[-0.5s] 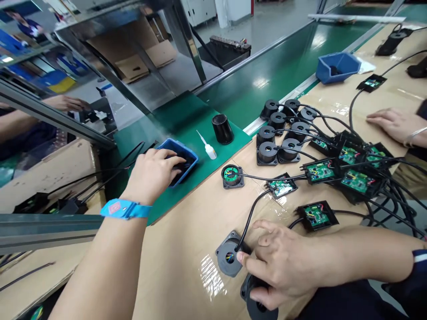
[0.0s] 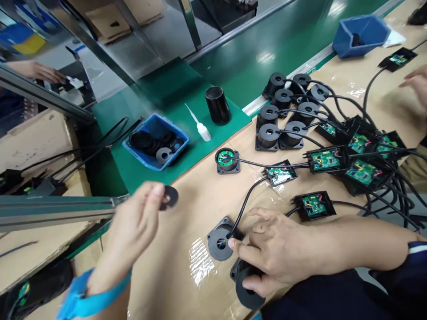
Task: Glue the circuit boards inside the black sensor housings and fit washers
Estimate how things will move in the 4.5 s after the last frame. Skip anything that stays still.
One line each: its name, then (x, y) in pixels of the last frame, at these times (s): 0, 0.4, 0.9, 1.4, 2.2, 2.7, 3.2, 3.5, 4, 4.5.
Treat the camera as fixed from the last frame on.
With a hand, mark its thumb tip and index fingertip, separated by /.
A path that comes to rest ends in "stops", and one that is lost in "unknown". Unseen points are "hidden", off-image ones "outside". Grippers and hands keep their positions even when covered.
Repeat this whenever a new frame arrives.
black flat washer: (168, 196) (188, 223) (186, 222) (186, 222) (186, 222) (186, 222) (186, 222) (186, 222) hidden hidden
black sensor housing with cable: (227, 161) (227, 161) (227, 161) (227, 161) (227, 161) (227, 161) (227, 161) (227, 161) (227, 161) (216, 193)
left hand: (161, 185)/(163, 198) (196, 234)/(191, 225) (213, 255)/(226, 238) (252, 296)/(264, 286) (223, 253)/(218, 245) (266, 296)/(252, 281) (251, 290)/(260, 286) (253, 283)/(262, 287) (232, 183)/(214, 151) (223, 198)/(206, 182)
right hand: (243, 284)/(232, 242) (247, 277)/(231, 241) (249, 255)/(234, 242) (249, 259)/(236, 242) (267, 227)/(258, 231) (260, 222)/(247, 220) (267, 222)/(253, 221) (265, 220)/(253, 219) (253, 165)/(253, 159) (236, 170)/(238, 172)

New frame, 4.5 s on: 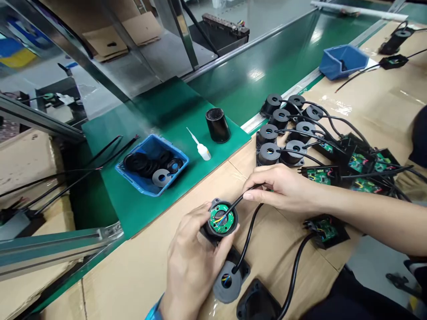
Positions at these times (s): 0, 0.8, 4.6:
black sensor housing with cable: (221, 220) (221, 233) (219, 238)
left hand: (229, 226)/(212, 213) (226, 239)/(225, 232) (227, 241)/(208, 268)
right hand: (243, 196)/(245, 197) (239, 210)/(239, 204) (210, 173)/(211, 153)

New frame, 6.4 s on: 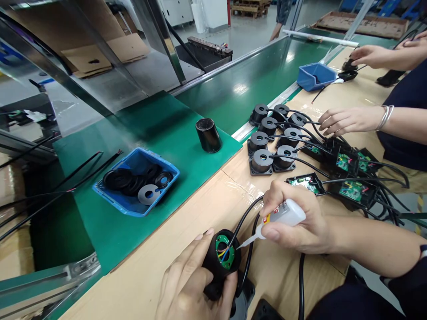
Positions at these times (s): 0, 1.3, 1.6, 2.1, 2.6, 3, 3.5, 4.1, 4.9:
black sensor housing with cable: (222, 257) (223, 258) (222, 259) (223, 261) (225, 262) (227, 263) (226, 261) (224, 259) (220, 247)
white glue bottle with long nozzle: (282, 218) (283, 223) (282, 220) (287, 210) (274, 213) (275, 211) (272, 212) (265, 190) (192, 164)
left hand: (222, 258)/(212, 284) (225, 262)/(212, 289) (226, 262)/(209, 291) (230, 262)/(206, 270) (236, 268)/(203, 269) (239, 267)/(205, 269) (236, 267)/(202, 267) (231, 266)/(203, 255) (199, 274)/(185, 239)
right hand: (256, 234)/(273, 222) (257, 243)/(271, 228) (255, 236)/(271, 224) (261, 222)/(277, 213) (245, 229)/(267, 221) (247, 228)/(269, 220) (242, 229)/(264, 219) (239, 195)/(261, 194) (189, 176)/(190, 158)

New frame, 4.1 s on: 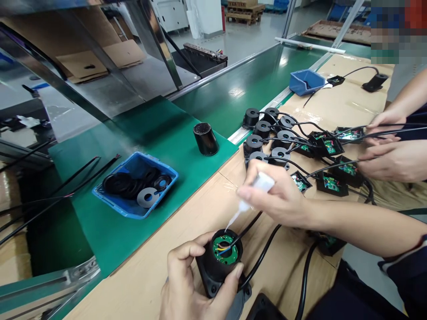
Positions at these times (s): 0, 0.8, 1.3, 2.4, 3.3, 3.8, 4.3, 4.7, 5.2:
black flat washer: hidden (173, 296) (179, 279) hidden (219, 241) (217, 242) (220, 246) (223, 247) (225, 248)
black sensor housing with cable: (222, 256) (218, 245) (218, 243) (216, 240) (220, 237) (220, 240) (220, 245) stops
white glue bottle with long nozzle: (258, 189) (190, 167) stops
left hand: (228, 261)/(202, 253) (198, 270)/(184, 238) (184, 279)/(186, 261) unknown
right hand: (234, 194)/(254, 193) (187, 179)/(188, 161) (244, 230)/(240, 221) (236, 221)/(237, 220) (237, 221)/(239, 223) (234, 260)/(232, 253) (233, 257)/(233, 242) (232, 253)/(234, 240) (235, 253)/(239, 240)

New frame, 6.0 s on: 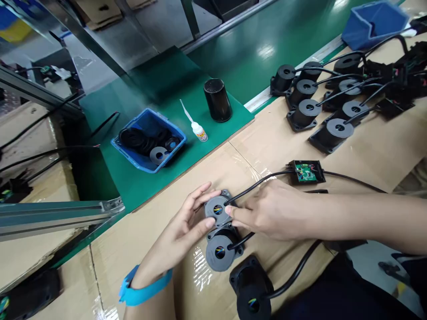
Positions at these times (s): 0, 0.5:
left hand: (212, 215)/(210, 183) (219, 221)/(218, 193)

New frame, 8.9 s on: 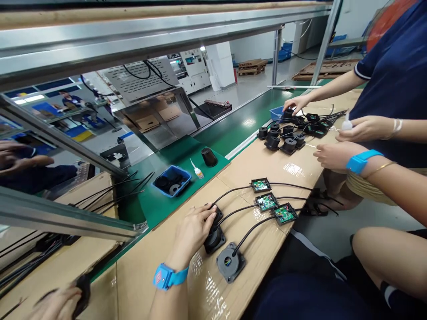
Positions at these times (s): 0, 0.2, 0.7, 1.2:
black sensor housing with cable: (215, 216) (215, 217) (215, 214) (211, 203)
left hand: (214, 213)/(216, 210) (214, 212)/(217, 208) (213, 217)/(212, 217) (206, 213)/(204, 207)
right hand: (308, 141)/(303, 146) (310, 134)/(300, 140) (286, 217)/(282, 208) (233, 189)/(233, 188)

